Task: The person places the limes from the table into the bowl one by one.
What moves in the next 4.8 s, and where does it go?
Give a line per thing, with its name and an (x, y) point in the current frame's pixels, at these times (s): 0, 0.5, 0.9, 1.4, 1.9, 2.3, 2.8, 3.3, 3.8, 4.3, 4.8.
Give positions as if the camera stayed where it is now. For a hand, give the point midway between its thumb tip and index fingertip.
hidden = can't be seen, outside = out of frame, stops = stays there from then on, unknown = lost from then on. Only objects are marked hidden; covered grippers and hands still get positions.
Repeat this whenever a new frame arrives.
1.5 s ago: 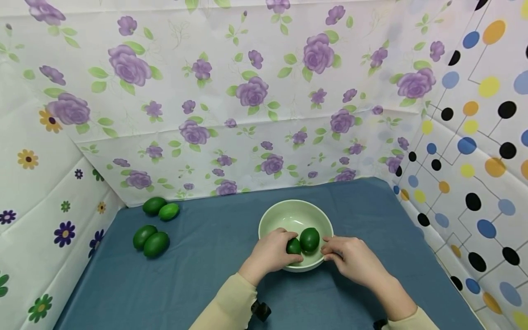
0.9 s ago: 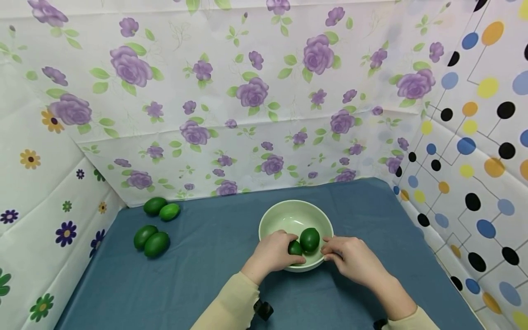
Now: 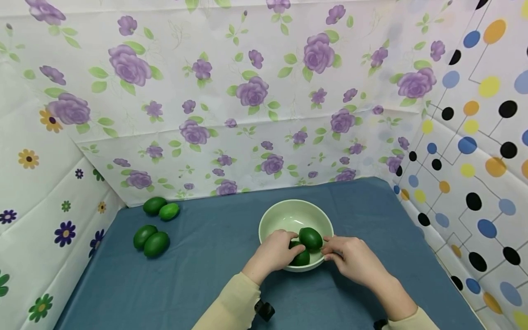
left hand: (298, 243) (297, 239) (296, 239) (296, 236) (290, 232) (287, 231) (281, 228) (267, 229) (234, 236) (201, 242) (168, 243)

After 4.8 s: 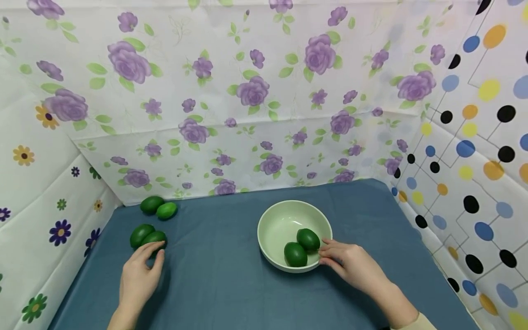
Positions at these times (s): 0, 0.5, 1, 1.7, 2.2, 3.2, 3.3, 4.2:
left hand: (165, 243) (149, 244) (152, 243) (156, 238) (160, 237) (160, 238) (160, 238) (165, 240)

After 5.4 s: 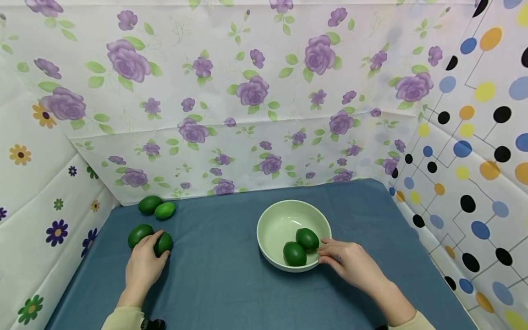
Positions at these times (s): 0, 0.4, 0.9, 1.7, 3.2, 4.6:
dark green lime: (163, 244) (165, 242) (169, 241) (177, 240) (241, 227) (285, 224)
left hand: (165, 239) (167, 238) (172, 236) (181, 234) (245, 222) (285, 221)

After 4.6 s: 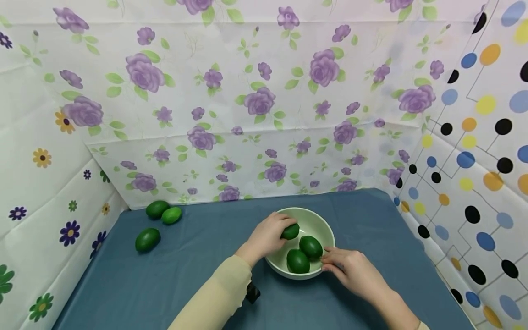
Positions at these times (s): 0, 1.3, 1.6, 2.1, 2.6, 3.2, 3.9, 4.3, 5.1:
left hand: (289, 229) (289, 224) (290, 223) (290, 224) (290, 226) (290, 225) (199, 225) (150, 230) (146, 235)

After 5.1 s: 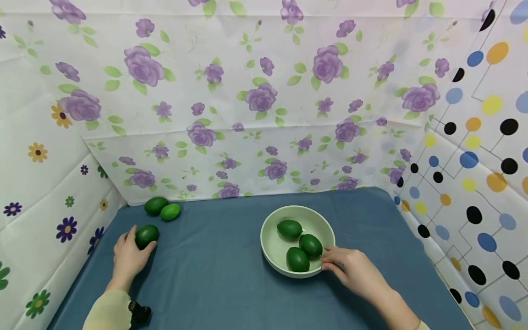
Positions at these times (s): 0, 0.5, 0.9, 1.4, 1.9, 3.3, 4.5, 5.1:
dark green lime: (147, 237) (148, 235) (149, 234) (148, 235) (149, 236) (154, 233) (158, 235) (158, 234)
left hand: (145, 231) (147, 229) (149, 228) (148, 228) (148, 229) (156, 228) (161, 229) (161, 229)

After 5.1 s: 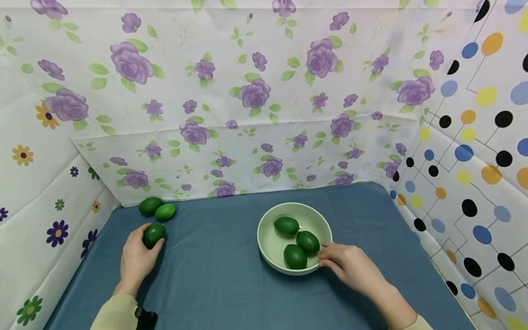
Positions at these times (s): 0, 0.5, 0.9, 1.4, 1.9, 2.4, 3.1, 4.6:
dark green lime: (153, 235) (155, 233) (161, 231) (165, 229) (170, 229) (173, 228) (176, 228) (196, 227)
left hand: (156, 230) (158, 226) (163, 225) (168, 225) (172, 223) (176, 223) (179, 224) (199, 224)

